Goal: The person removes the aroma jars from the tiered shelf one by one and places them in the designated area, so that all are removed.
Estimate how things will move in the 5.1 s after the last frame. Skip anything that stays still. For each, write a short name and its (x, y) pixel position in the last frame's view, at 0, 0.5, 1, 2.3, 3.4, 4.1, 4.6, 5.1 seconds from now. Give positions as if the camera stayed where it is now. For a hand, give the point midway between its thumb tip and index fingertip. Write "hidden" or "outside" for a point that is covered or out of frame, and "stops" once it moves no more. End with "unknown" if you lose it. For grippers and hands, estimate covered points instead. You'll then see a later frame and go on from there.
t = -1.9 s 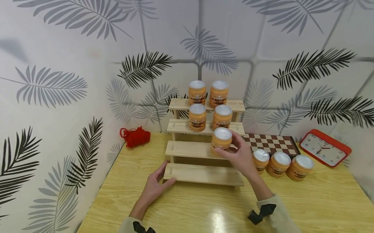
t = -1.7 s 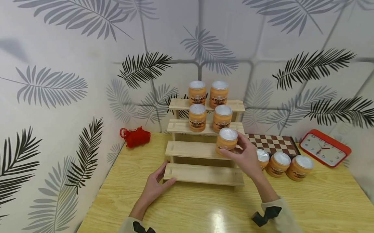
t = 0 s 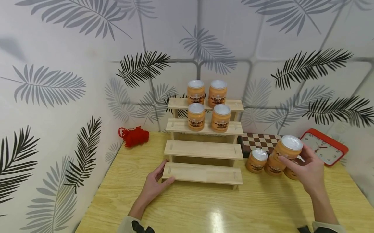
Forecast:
orange aroma jar with white lid: (288, 150) (313, 154) (334, 158) (320, 171) stops
right hand: (279, 146) (301, 150) (321, 152) (309, 164) (326, 151) (285, 139) (265, 133) (246, 126)

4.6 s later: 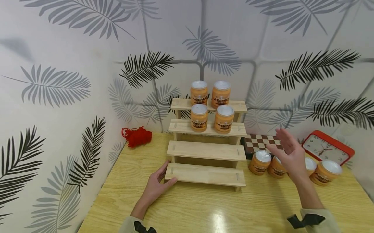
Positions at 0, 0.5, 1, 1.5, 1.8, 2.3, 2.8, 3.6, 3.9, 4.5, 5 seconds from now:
orange aroma jar with white lid: (224, 120) (224, 120) (224, 120) (224, 120) (224, 119) (224, 119) (224, 120) (232, 123) (237, 127) (253, 146) (262, 163)
right hand: (269, 135) (250, 128) (236, 121) (226, 118) (223, 117) (220, 117) (221, 117) (228, 119) (233, 123) (247, 141) (257, 157)

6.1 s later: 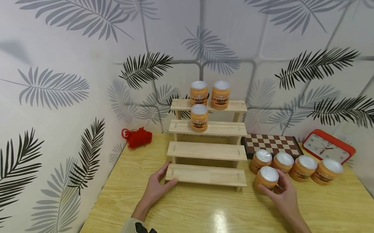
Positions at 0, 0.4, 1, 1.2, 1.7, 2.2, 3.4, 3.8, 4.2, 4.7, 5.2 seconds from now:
right hand: (260, 172) (260, 172) (261, 172) (263, 171) (266, 160) (247, 144) (205, 118) (200, 115) stops

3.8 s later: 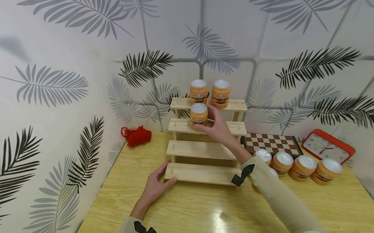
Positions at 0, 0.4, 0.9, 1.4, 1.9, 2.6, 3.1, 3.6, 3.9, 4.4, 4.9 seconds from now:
orange aroma jar with white lid: (199, 116) (199, 116) (199, 116) (201, 117) (205, 119) (219, 124) (240, 132) (260, 141) (268, 147) (280, 154) (294, 160)
right hand: (200, 115) (198, 114) (198, 115) (198, 116) (202, 117) (215, 122) (234, 129) (252, 137) (260, 143) (271, 149) (283, 154)

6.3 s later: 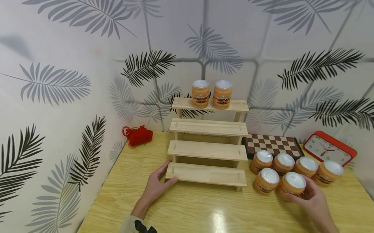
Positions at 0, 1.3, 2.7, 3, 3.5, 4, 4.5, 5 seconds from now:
orange aroma jar with white lid: (292, 186) (289, 185) (282, 187) stops
right hand: (282, 177) (281, 175) (274, 137) (266, 129) (251, 116) (236, 99) (222, 93) (219, 93)

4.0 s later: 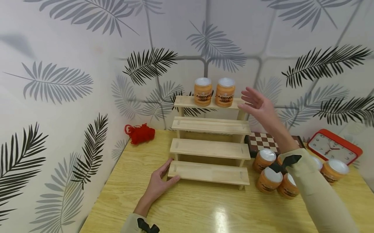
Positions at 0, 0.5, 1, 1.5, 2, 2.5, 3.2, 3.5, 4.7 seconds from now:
orange aroma jar with white lid: (225, 93) (225, 93) (225, 93) (225, 93) (226, 93) (228, 94) (243, 100) (250, 106) (282, 138)
right hand: (239, 98) (225, 91) (222, 91) (222, 92) (222, 91) (225, 93) (238, 98) (245, 105) (275, 134)

